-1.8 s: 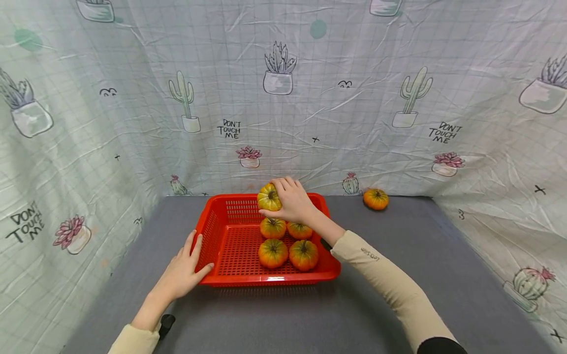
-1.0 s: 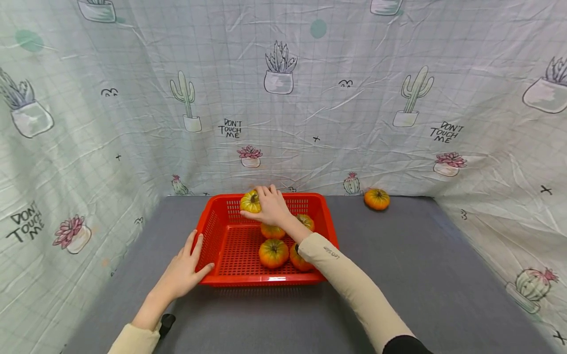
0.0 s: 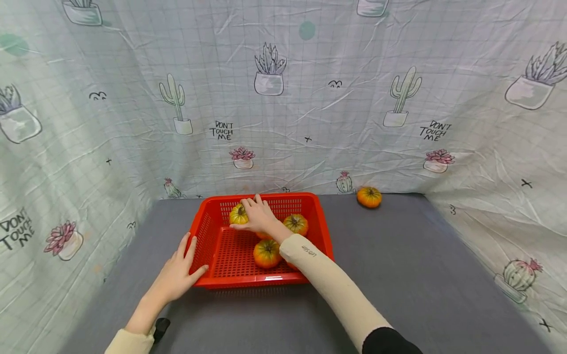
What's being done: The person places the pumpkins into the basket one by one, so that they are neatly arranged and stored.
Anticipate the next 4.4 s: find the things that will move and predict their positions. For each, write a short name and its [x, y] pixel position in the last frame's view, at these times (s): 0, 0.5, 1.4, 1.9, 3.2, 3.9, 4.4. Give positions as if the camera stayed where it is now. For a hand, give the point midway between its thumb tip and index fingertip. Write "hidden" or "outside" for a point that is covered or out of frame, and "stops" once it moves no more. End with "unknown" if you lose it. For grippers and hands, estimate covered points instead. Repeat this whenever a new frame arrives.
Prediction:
small orange-yellow pumpkin: [240, 215] [239, 217] [242, 230] stops
right hand: [233, 215] [231, 216] [233, 220] [238, 224] [251, 211] [301, 209] [333, 223]

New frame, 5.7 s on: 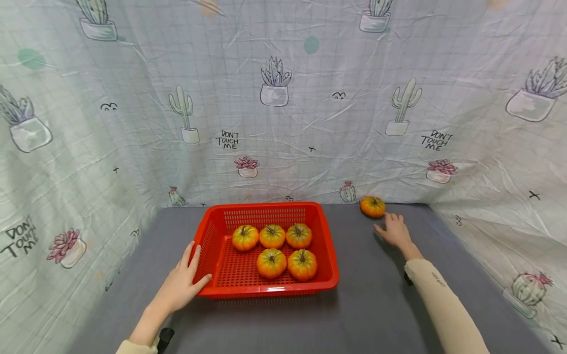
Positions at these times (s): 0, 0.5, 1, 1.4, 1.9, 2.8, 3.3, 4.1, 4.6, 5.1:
small orange-yellow pumpkin: [373, 206] [373, 206] [372, 206] [370, 205] [370, 208] [371, 211] [370, 211] [368, 217] [360, 222] [352, 222]
right hand: [379, 220] [375, 209] [370, 205] [369, 204] [370, 208] [370, 210] [368, 212] [364, 217] [356, 224] [347, 224]

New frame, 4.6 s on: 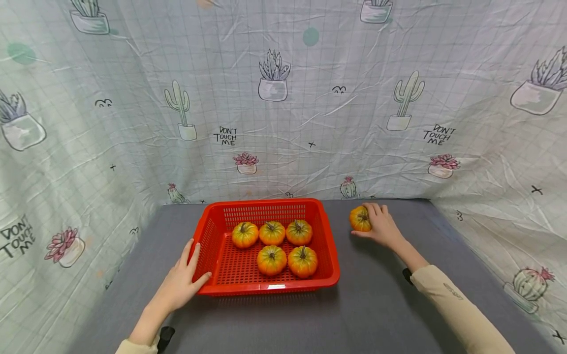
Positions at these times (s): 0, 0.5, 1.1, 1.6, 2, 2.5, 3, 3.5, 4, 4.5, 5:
small orange-yellow pumpkin: [361, 219] [353, 220] [338, 219] [326, 218] [311, 216] [289, 214] [266, 210] [249, 218] [243, 233] [241, 243] [242, 252]
right hand: [357, 220] [348, 221] [333, 218] [319, 218] [305, 218] [283, 215] [260, 211] [241, 219] [235, 235] [233, 245] [234, 253]

